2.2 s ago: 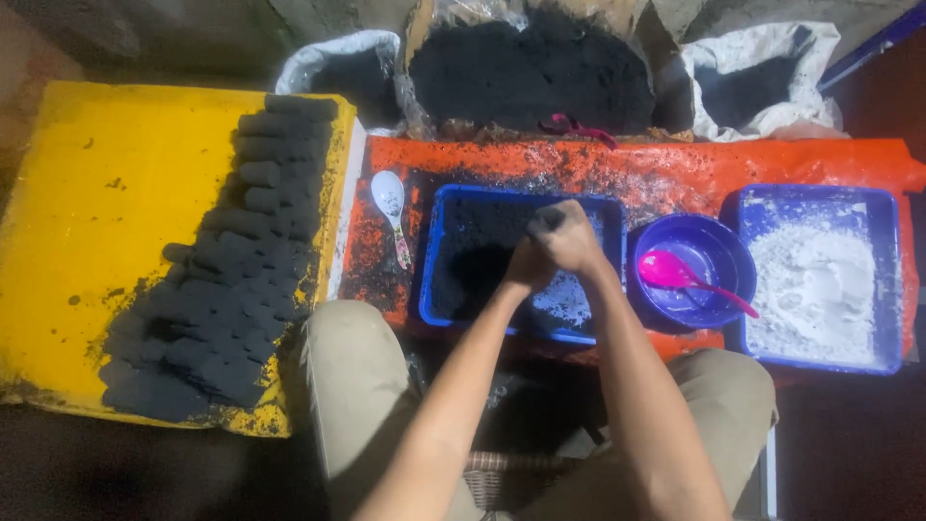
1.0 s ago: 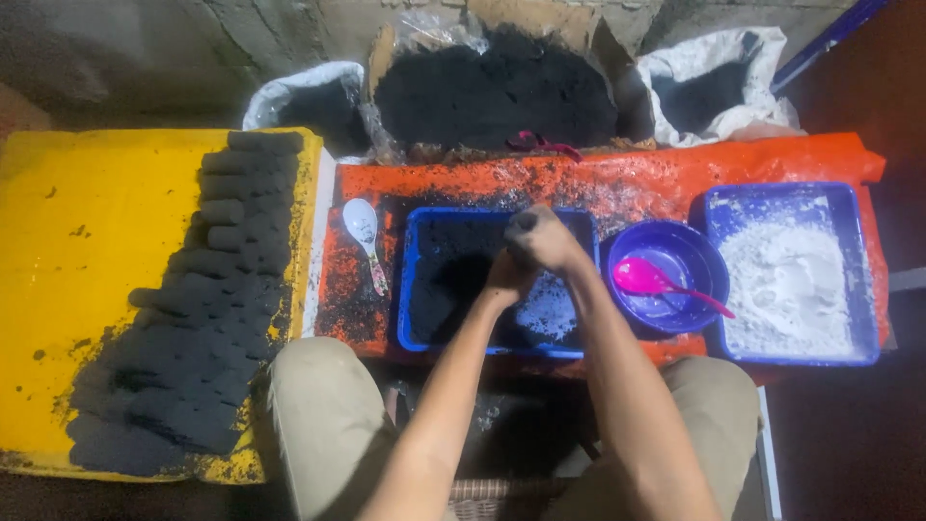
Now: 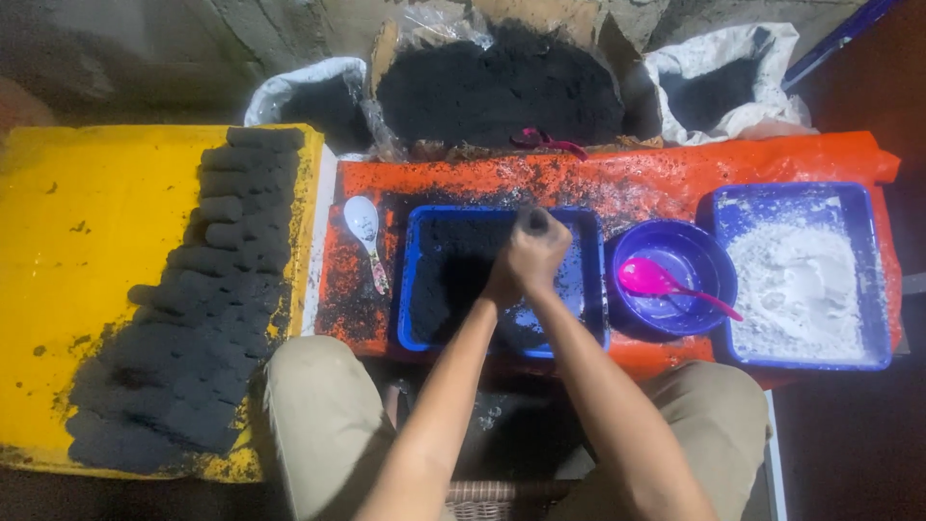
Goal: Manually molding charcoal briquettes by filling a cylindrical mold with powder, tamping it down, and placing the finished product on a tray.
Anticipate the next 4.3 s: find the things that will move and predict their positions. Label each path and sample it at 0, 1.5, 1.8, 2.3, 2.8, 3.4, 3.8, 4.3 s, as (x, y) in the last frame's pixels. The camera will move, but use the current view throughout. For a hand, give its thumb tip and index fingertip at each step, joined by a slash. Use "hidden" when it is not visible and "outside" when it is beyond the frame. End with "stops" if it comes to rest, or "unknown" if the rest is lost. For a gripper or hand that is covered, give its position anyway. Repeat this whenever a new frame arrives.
right hand: (514, 210)/(513, 216) (508, 240)/(517, 239) (525, 205)/(518, 239) (519, 222)/(524, 228) (505, 231)/(512, 238) (525, 209)/(524, 249) (515, 234)/(527, 253) (518, 222)/(524, 235)

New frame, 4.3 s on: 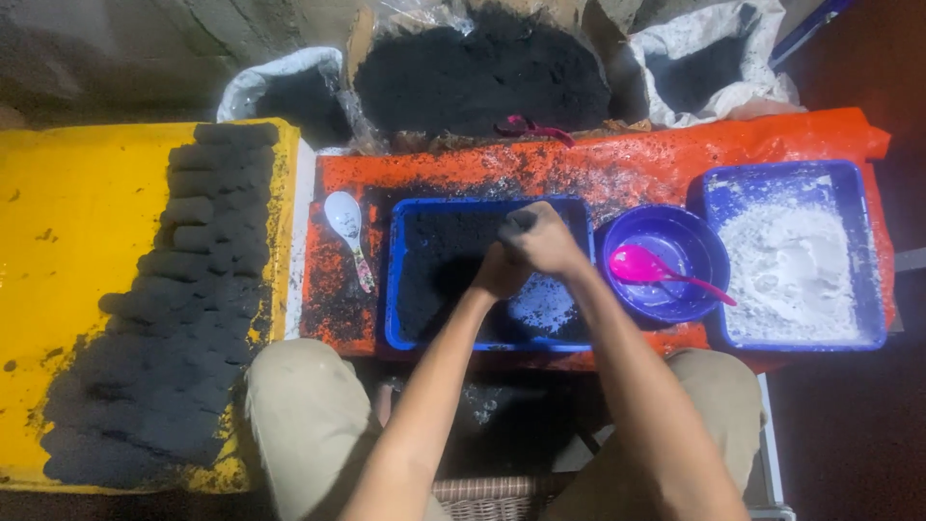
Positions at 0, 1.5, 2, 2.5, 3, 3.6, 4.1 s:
metal cylindrical mold tube: hidden (440, 243) (442, 250) (438, 254) (440, 255) (439, 258) (462, 261)
black tamping plunger: (519, 226) (523, 255) (524, 253) (523, 257) (524, 258) (521, 259) (530, 264)
left hand: (535, 264)/(532, 267) (484, 252)/(488, 237) (483, 241)/(485, 251) (480, 244)/(481, 255) (484, 244)/(483, 261) (485, 246)/(486, 262) (503, 256)/(504, 270)
right hand: (501, 214)/(507, 227) (540, 290)/(534, 261) (544, 281)/(532, 239) (548, 271)/(535, 245) (550, 267)/(535, 243) (544, 265)/(531, 245) (537, 270)/(529, 258)

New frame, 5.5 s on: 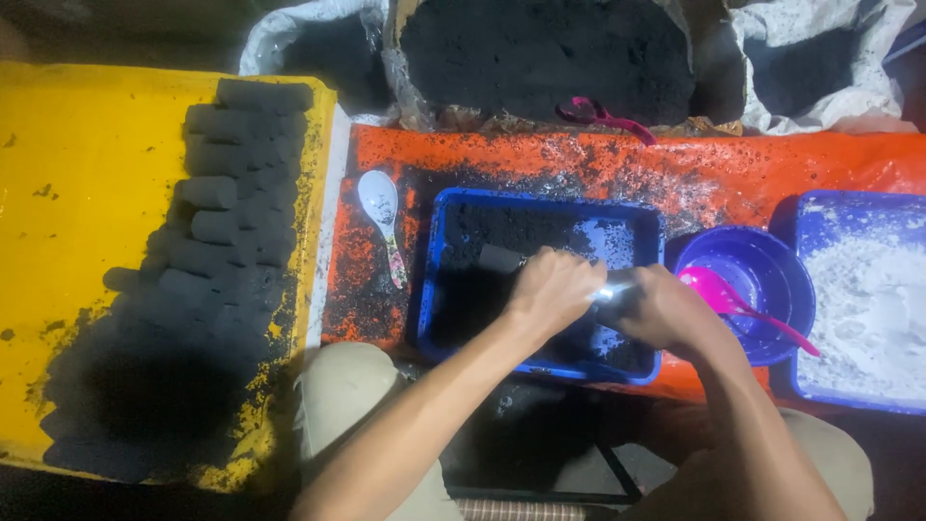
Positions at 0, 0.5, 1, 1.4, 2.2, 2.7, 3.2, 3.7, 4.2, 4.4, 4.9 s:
metal cylindrical mold tube: (576, 285) (567, 272) (577, 282) (580, 265) (576, 273) (577, 276) (574, 284) (570, 289) (556, 302) (563, 318) (563, 318)
black tamping plunger: (627, 294) (612, 287) (622, 295) (618, 274) (608, 285) (630, 290) (626, 298) (618, 298) (604, 299) (620, 319) (620, 319)
cylindrical charcoal briquette: (501, 259) (493, 250) (503, 256) (489, 249) hidden hidden hidden (505, 227) (559, 248) (569, 241) (586, 258)
left hand: (578, 273)/(584, 286) (570, 265)/(576, 278) (581, 272)/(584, 286) (573, 255)/(575, 270) (577, 270)/(579, 282) (439, 226)/(447, 194) (456, 241)/(467, 219) (498, 240)/(508, 221) (548, 257)/(558, 229) (555, 251)/(560, 223) (568, 273)/(586, 232)
right hand: (604, 329)/(602, 288) (601, 307)/(602, 274) (602, 323)/(600, 279) (617, 291)/(627, 257) (602, 310)/(602, 282) (627, 312)/(625, 297) (627, 322)/(630, 308) (633, 311)/(631, 312) (616, 299)/(610, 283) (612, 261)/(607, 250) (575, 264)/(592, 247)

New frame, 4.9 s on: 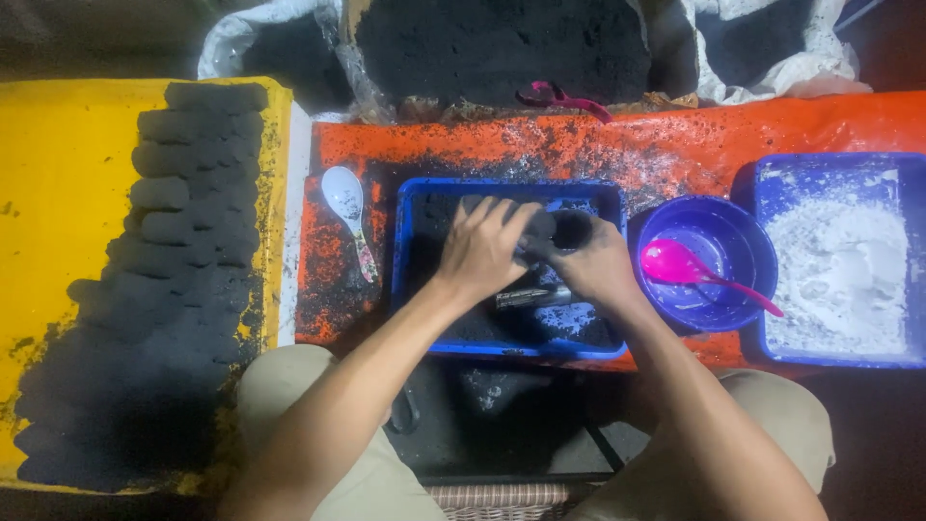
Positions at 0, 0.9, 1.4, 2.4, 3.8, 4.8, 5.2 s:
cylindrical charcoal briquette: (537, 232) (520, 235) (515, 234) (488, 230) (125, 214) (83, 176) (118, 221)
left hand: (525, 250)/(537, 207) (525, 256)/(539, 202) (481, 257)/(515, 212) (463, 254)/(490, 208) (127, 247)/(130, 186) (101, 196)/(74, 145) (112, 219)/(95, 203)
right hand: (521, 237)/(541, 220) (531, 225)/(534, 231) (504, 260)/(518, 230) (598, 267)/(582, 235) (580, 354)/(574, 331) (581, 349)/(568, 324) (582, 341)/(571, 312)

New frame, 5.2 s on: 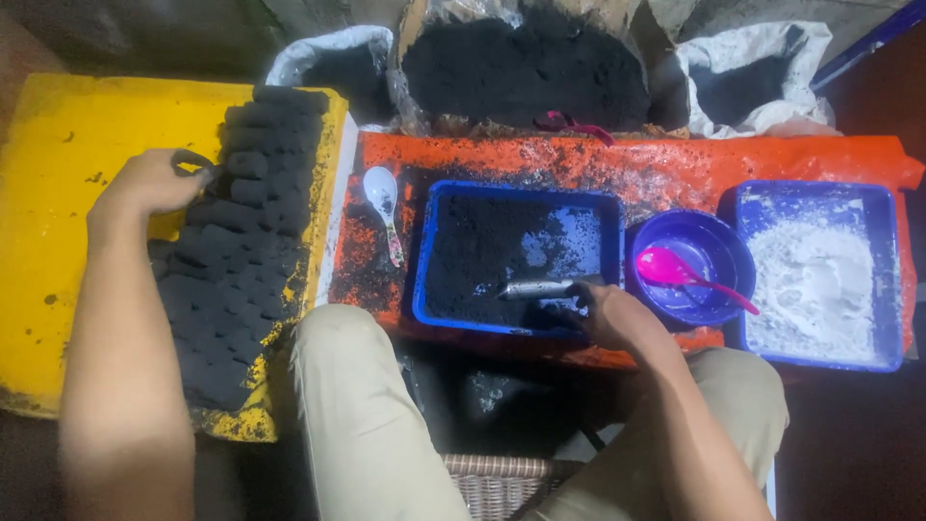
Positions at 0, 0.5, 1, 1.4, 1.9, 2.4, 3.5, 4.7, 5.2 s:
left hand: (206, 175)/(191, 164) (233, 188)/(203, 164) (237, 184)/(204, 169) (245, 100)/(215, 103) (378, 211)/(359, 197) (380, 204)/(362, 201) (371, 215)/(361, 206) (476, 226)/(480, 216) (468, 231)/(478, 209)
right hand: (578, 314)/(571, 292) (574, 310)/(570, 289) (572, 308)/(570, 287) (578, 304)/(570, 281) (584, 295)/(575, 266) (578, 292)/(571, 263) (583, 295)/(576, 266) (578, 286)/(569, 260) (579, 286)/(571, 256)

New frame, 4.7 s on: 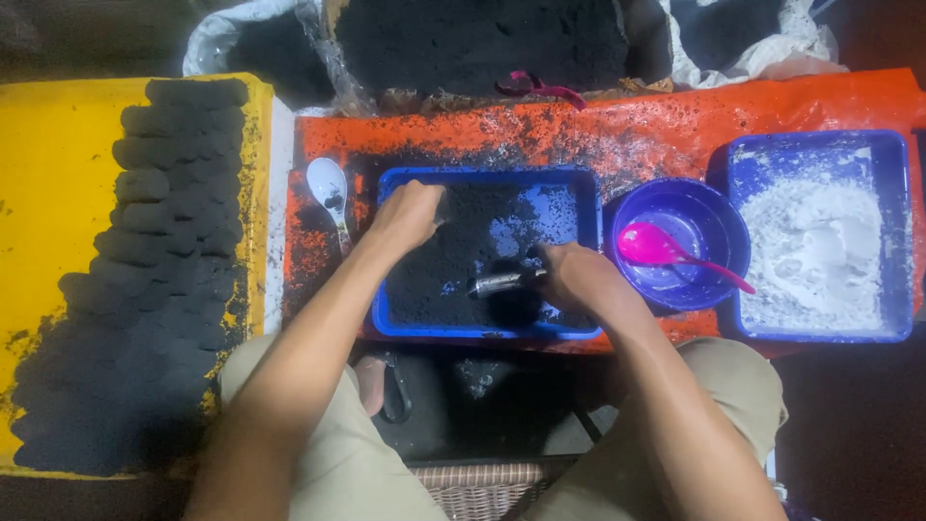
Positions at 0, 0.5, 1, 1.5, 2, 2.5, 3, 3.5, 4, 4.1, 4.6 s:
metal cylindrical mold tube: (503, 282) (509, 283) (512, 284) (503, 273) (498, 219) (500, 248) (464, 241) (461, 229) (440, 211) (444, 207) (485, 209)
black tamping plunger: (547, 274) (551, 277) (557, 277) (547, 275) (541, 265) (533, 255) (543, 254) (539, 247) (568, 247) (577, 246) (560, 220)
left hand: (432, 225)/(436, 212) (426, 228)/(436, 202) (477, 253)/(457, 205) (456, 239)/(446, 222) (447, 239)/(424, 205) (478, 270)/(499, 230) (457, 255)/(469, 229) (445, 244)/(455, 222) (431, 226)/(439, 210) (436, 221)/(440, 206) (501, 235)/(489, 210)
right hand: (549, 288)/(539, 256) (549, 289)/(540, 252) (561, 288)/(549, 255) (551, 273)/(546, 276) (526, 260)/(530, 244) (532, 274)/(527, 242) (555, 262)/(558, 262) (557, 243)/(561, 262) (591, 250)/(588, 258) (600, 253)/(600, 251) (578, 253)/(590, 225)

